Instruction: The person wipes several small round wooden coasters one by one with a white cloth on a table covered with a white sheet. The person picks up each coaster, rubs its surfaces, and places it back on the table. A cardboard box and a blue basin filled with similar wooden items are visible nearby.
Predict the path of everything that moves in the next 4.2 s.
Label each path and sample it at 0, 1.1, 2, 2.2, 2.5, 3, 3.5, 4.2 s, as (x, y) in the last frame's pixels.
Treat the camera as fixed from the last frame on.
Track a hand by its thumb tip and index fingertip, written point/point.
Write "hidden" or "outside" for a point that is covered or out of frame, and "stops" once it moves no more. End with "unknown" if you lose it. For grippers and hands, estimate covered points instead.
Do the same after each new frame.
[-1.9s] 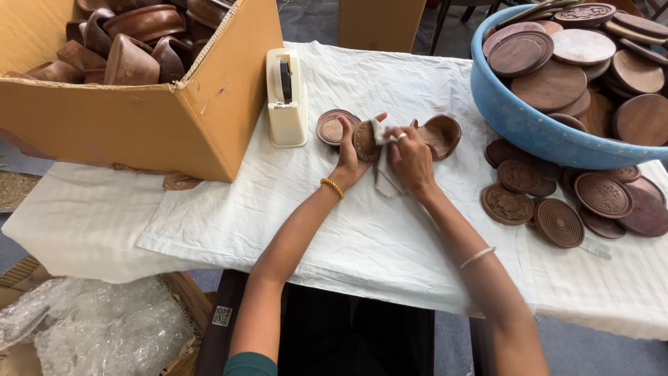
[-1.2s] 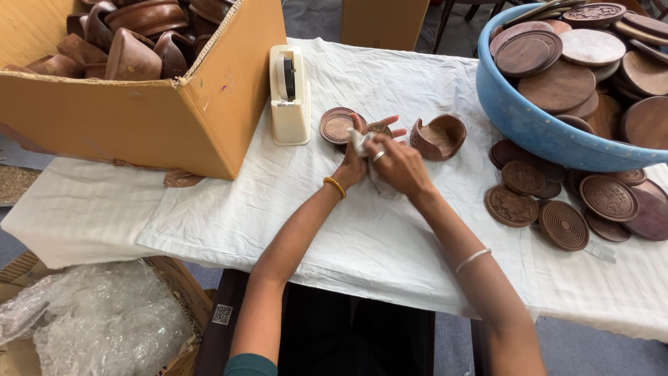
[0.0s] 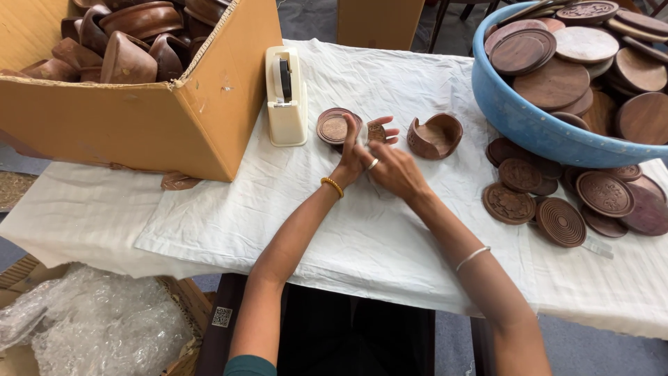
white wiping cloth: (365, 162) (385, 158) (369, 137) (379, 153) (373, 163) (390, 141) (390, 130) (373, 134)
carved brown wooden coaster: (374, 138) (370, 142) (367, 135) (367, 140) (367, 142) (384, 147) (380, 146) (375, 144)
left hand: (341, 114)/(391, 120) (346, 115)/(386, 118) (341, 113)/(388, 121) (345, 112)/(388, 119) (359, 121)/(385, 133) (396, 145)/(391, 151) (379, 153)/(375, 135) (381, 152)/(383, 151)
right hand: (368, 156)/(356, 145) (389, 142)/(389, 132) (371, 143)/(364, 127) (388, 142)/(386, 121) (382, 137)/(377, 126) (398, 130)/(397, 113) (366, 156)/(352, 143) (374, 144)/(370, 129)

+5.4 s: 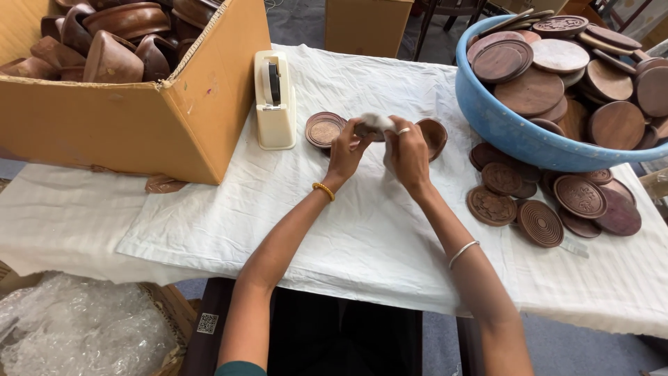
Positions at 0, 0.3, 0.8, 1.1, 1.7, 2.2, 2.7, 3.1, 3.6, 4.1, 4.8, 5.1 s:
white wiping cloth: (381, 126) (377, 130) (406, 132) (389, 150) (389, 151) (396, 138) (402, 141) (394, 137) (388, 135) (388, 142) (390, 144) (386, 137)
carved brown wooden coaster: (369, 132) (366, 135) (370, 133) (373, 132) (374, 130) (370, 133) (366, 135) (364, 137) (366, 132) (370, 131) (359, 141) (356, 139)
left hand: (375, 133)/(366, 122) (371, 139)/(369, 133) (367, 137)/(371, 128) (374, 141)/(370, 133) (374, 136)/(367, 132) (373, 141)/(376, 126) (352, 129)/(363, 124) (350, 130)/(366, 124) (345, 124)/(367, 122) (336, 118)/(367, 120) (341, 118)/(368, 118) (328, 116)/(370, 116)
right hand: (389, 132)/(390, 117) (376, 137)/(376, 119) (373, 149)/(364, 130) (391, 130)/(394, 118) (390, 134)/(395, 120) (384, 145)/(377, 127) (371, 153)/(369, 125) (374, 155)/(362, 137) (365, 161)/(357, 151) (356, 166)/(350, 135) (371, 166)/(373, 129) (366, 158)/(363, 121)

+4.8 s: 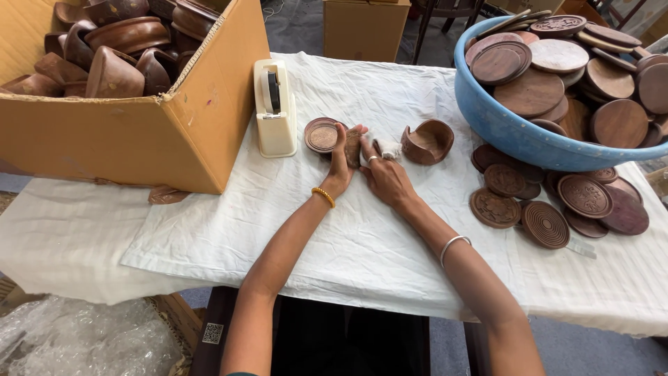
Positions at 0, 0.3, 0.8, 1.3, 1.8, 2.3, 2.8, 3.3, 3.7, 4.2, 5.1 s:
white wiping cloth: (384, 149) (378, 143) (386, 143) (399, 137) (374, 144) (400, 130) (366, 162) (358, 158) (355, 163) (353, 161) (369, 155)
carved brown wooden coaster: (354, 147) (351, 146) (366, 155) (381, 163) (384, 167) (386, 171) (354, 131) (445, 128) (436, 138) (425, 135) (416, 138)
left hand: (335, 125)/(362, 124) (321, 124)/(364, 122) (333, 124)/(352, 123) (389, 151)/(387, 155) (352, 141)/(381, 133) (387, 142)/(396, 142) (351, 126)/(354, 113) (455, 157)/(423, 105) (444, 165)/(408, 117) (411, 159)/(408, 117) (350, 133)/(325, 112)
right hand: (365, 171)/(367, 135) (360, 164)/(356, 128) (344, 174)/(345, 139) (394, 126)/(395, 130) (348, 162)/(356, 130) (389, 130)/(400, 129) (370, 159)/(372, 154) (357, 163)/(363, 163) (358, 168)/(356, 152) (360, 167)/(361, 161) (373, 163)/(378, 151)

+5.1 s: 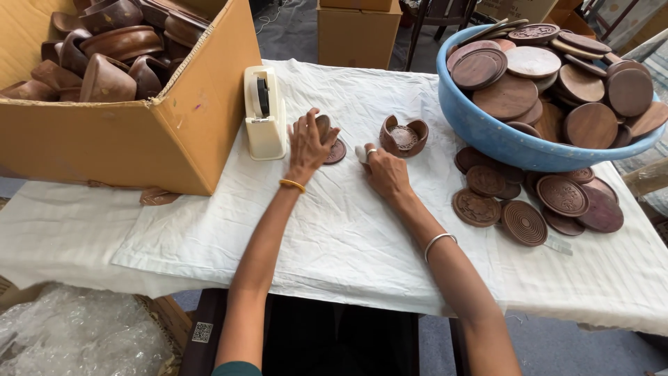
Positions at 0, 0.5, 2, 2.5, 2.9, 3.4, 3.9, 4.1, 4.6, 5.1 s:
white wiping cloth: (362, 154) (368, 150) (380, 133) (387, 139) (380, 135) (382, 135) (378, 135) (375, 145) stops
rimmed wooden coaster with pale center: (319, 129) (339, 149) (353, 160) (353, 155) (357, 155) (358, 154) (354, 152) hidden hidden hidden
left hand: (344, 132)/(320, 112) (324, 127)/(364, 130) (341, 133)/(361, 130) (332, 131)/(363, 130) (336, 133)/(361, 131) (340, 134)/(360, 131) (337, 133)/(357, 129) (341, 138)/(351, 136) stops
right hand: (366, 161)/(371, 149) (340, 168)/(343, 134) (361, 147)/(365, 118) (363, 147)/(368, 117) (364, 147)/(370, 118) (369, 148)/(375, 116) (363, 148)/(372, 117) (343, 166)/(338, 141) stops

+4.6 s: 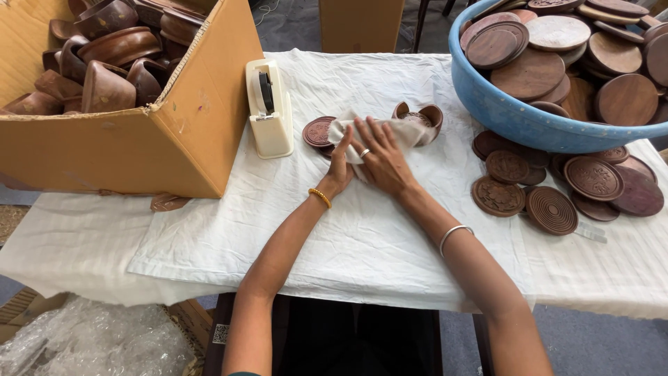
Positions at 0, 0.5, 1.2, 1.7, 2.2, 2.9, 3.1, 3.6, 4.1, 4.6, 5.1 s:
white wiping cloth: (383, 134) (384, 134) (393, 126) (377, 131) (394, 119) (342, 147) (357, 133) (357, 130) (373, 120) (358, 130) (357, 133)
rimmed wooden coaster with pale center: hidden hidden (366, 141) (367, 140) (369, 140) (353, 138) (362, 152) (353, 149) stops
left hand: (347, 128)/(359, 123) (345, 129)/(358, 123) (339, 124)/(368, 120) (330, 124)/(355, 117) (372, 133)/(360, 122) (340, 123)/(369, 117) (345, 121)/(383, 122) (331, 122)/(368, 120) (335, 121)/(369, 119) (327, 119)/(368, 118) (327, 119)/(371, 119)
right hand: (352, 158)/(347, 129) (349, 158)/(347, 130) (380, 141)/(388, 108) (365, 150)/(361, 117) (393, 127)/(396, 126) (353, 165)/(345, 140) (374, 144)/(359, 124) (368, 157)/(352, 134) (368, 144)/(371, 117) (369, 153)/(358, 127) (363, 154)/(360, 130)

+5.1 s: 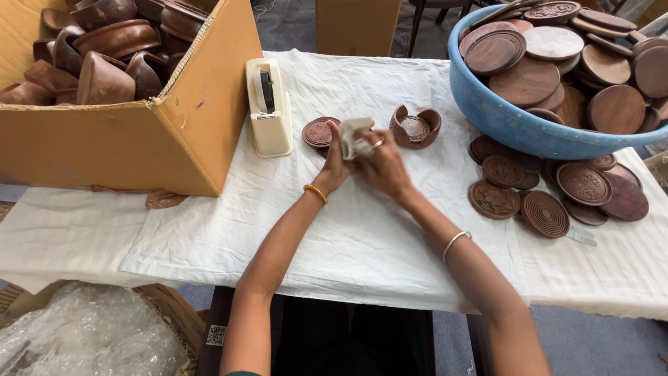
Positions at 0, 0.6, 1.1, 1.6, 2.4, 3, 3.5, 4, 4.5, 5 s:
white wiping cloth: (355, 137) (379, 125) (368, 131) (375, 124) (364, 156) (358, 150) (364, 151) (356, 154) (349, 157) (365, 139)
rimmed wooden coaster with pale center: (352, 155) (358, 148) (356, 151) (360, 156) (379, 122) (415, 121) (422, 126) (410, 130) stops
left hand: (325, 122)/(369, 123) (329, 123)/(365, 128) (333, 123)/(371, 129) (355, 131)/(372, 143) (382, 97)/(380, 91) (415, 103)/(411, 101) (429, 139)/(423, 114) (408, 130)/(399, 106) (335, 141)/(311, 119) (334, 125)/(321, 100)
right hand: (360, 157)/(358, 133) (382, 144)/(382, 124) (370, 148)/(368, 131) (377, 141)/(377, 126) (369, 159)/(367, 153) (372, 163)/(373, 161) (369, 161)/(369, 153) (368, 159)/(365, 148) (362, 165)/(364, 155) (377, 150)/(377, 138)

